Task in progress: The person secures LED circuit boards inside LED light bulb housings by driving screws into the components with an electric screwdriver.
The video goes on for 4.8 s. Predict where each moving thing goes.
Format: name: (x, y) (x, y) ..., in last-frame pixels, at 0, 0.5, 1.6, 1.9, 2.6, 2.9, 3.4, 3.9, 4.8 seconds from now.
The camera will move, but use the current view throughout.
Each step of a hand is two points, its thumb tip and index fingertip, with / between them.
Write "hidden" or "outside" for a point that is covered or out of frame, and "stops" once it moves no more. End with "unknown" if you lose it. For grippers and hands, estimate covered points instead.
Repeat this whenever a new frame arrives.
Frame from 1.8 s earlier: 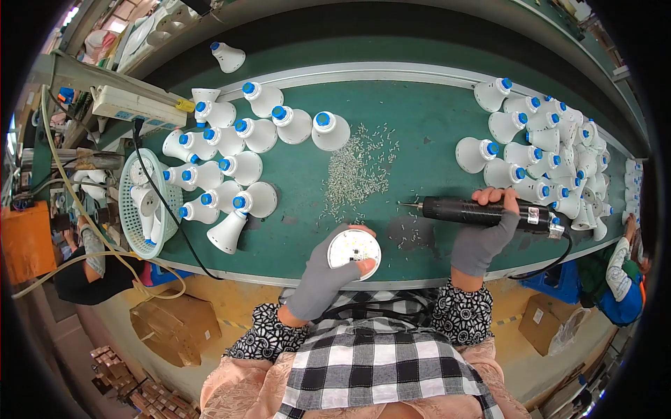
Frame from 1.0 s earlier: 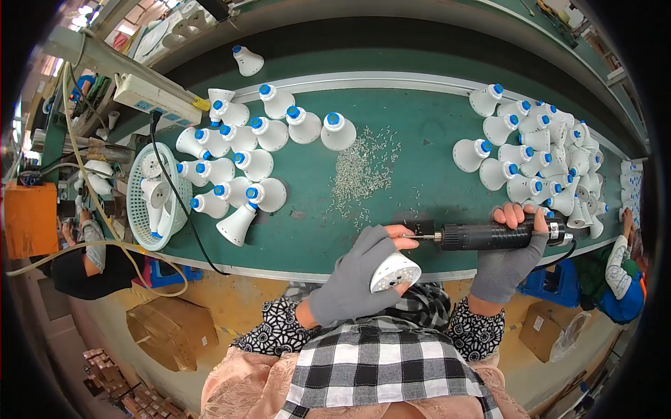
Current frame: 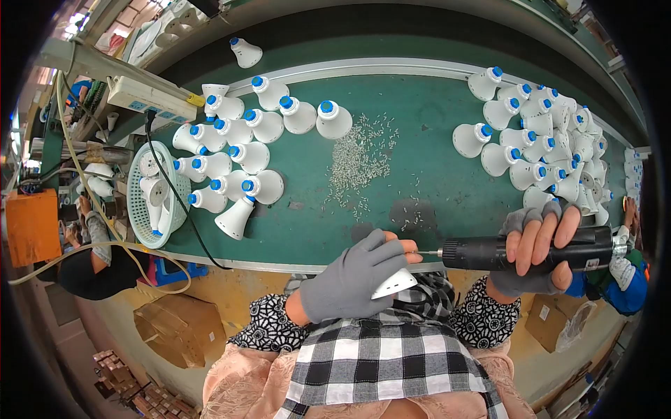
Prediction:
black electric screwdriver: (527, 252) (529, 258) (495, 320) (493, 321) (517, 251) (478, 202) (485, 199) (498, 225) (509, 240)
white LED bulb housing: (391, 280) (390, 281) (378, 252) (378, 253) (370, 247) (344, 226) (360, 242) (390, 271) (392, 270)
left hand: (393, 291)/(421, 258) (398, 298)/(416, 265) (396, 260)/(384, 235) (396, 261)/(384, 234) (381, 264)/(370, 219) (323, 224)/(367, 213) (376, 269)/(369, 216) (400, 303)/(405, 240) (395, 286)/(406, 244)
right hand: (559, 274)/(563, 238) (554, 288)/(560, 244) (510, 359)/(536, 321) (499, 364)/(529, 322) (555, 266)/(561, 233) (489, 186)/(496, 178) (521, 179)/(513, 175) (548, 201)/(535, 197) (561, 227)/(553, 209)

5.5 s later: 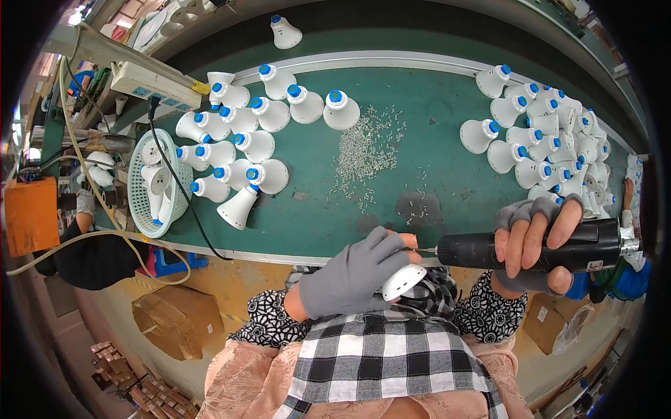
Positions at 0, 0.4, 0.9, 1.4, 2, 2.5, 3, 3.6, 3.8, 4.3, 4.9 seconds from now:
black electric screwdriver: (533, 249) (535, 251) (532, 252) (533, 259) (533, 279) (514, 300) (513, 294) (521, 291) (543, 249) (489, 196) (513, 223)
white LED bulb housing: (402, 280) (401, 280) (402, 281) (402, 284) (390, 247) (388, 247) (391, 250) (394, 256) (361, 234) (358, 227) (395, 257)
left hand: (396, 298)/(421, 260) (396, 295)/(419, 260) (397, 296)/(421, 262) (392, 293)/(420, 262) (396, 265)/(404, 226) (398, 263)/(394, 224) (400, 267)/(400, 228) (401, 267)/(402, 231) (331, 210)/(382, 219) (362, 241)/(369, 219) (404, 289)/(411, 232)
right hand: (548, 292)/(559, 237) (552, 294)/(563, 238) (544, 294)/(554, 238) (523, 318)/(520, 271) (586, 292)/(584, 265) (546, 332)/(561, 291) (543, 327)/(559, 285) (542, 325)/(556, 288) (589, 262)/(585, 238) (496, 176)/(500, 172) (562, 208)/(553, 200)

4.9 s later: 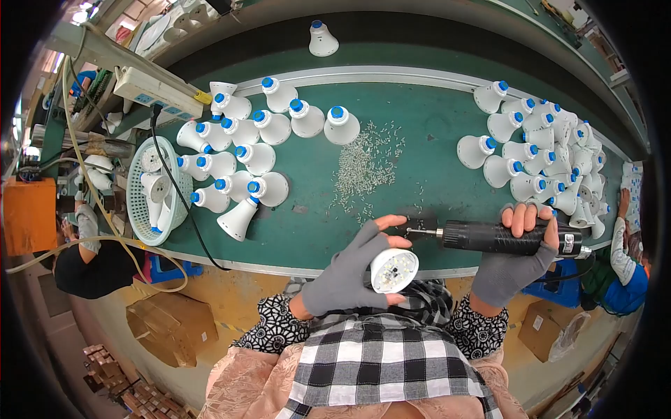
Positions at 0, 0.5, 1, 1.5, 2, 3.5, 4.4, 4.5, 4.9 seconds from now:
black electric screwdriver: (507, 238) (510, 250) (516, 257) (522, 275) (522, 287) (508, 298) (501, 302) stops
white LED bulb housing: (393, 270) (397, 282) (399, 283) (398, 292) (395, 279) (382, 292) stops
left hand: (402, 301)/(409, 247) (402, 309)/(415, 256) (404, 308)/(418, 257) (398, 319)/(418, 271) (403, 314)/(409, 261) (390, 282)/(395, 276) stops
right hand: (555, 223)/(546, 215) (559, 236)/(551, 225) (565, 247)/(557, 229) (547, 296)/(553, 258) (571, 290)/(566, 266) (560, 290)/(554, 273) (542, 302)/(539, 280) (542, 299)/(539, 279) (540, 304)/(540, 284)

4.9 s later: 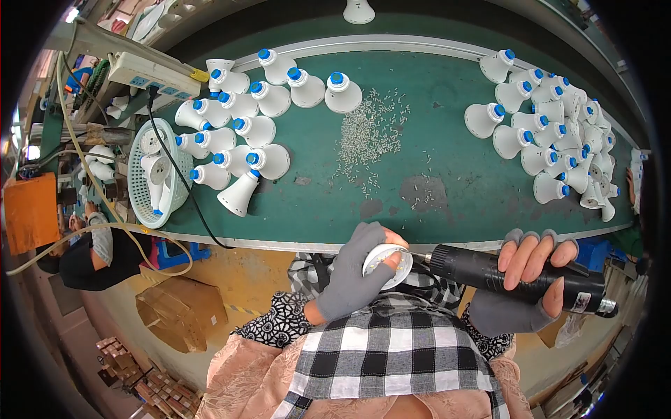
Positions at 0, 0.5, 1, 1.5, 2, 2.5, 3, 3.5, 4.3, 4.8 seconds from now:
black electric screwdriver: (519, 278) (512, 292) (505, 309) (538, 264) (518, 238) (516, 229) (515, 229) (485, 227) (499, 253) (513, 186)
white LED bulb housing: (387, 266) (387, 264) (390, 265) (386, 255) (557, 97) hidden hidden hidden hidden hidden
white LED bulb housing: (359, 10) (359, 10) (359, 10) (359, 10) (359, 10) (359, 10) (374, 8) (439, 203) (381, 225) (384, 227)
left hand: (398, 258)/(402, 246) (399, 256)/(401, 244) (400, 257)/(402, 246) (393, 241)/(402, 235) (570, 126)/(548, 86) (543, 56)/(539, 38) (361, 26)/(363, 12) (434, 232)/(448, 168) (394, 227)/(397, 211) (397, 227)/(398, 211)
right hand: (561, 280)/(559, 258) (551, 316)/(557, 277) (521, 341)/(541, 303) (584, 269)/(579, 250) (533, 220)/(530, 217) (531, 210)/(528, 208) (530, 211)/(526, 209) (474, 219)/(469, 188) (490, 241)/(496, 222) (536, 172)/(533, 171)

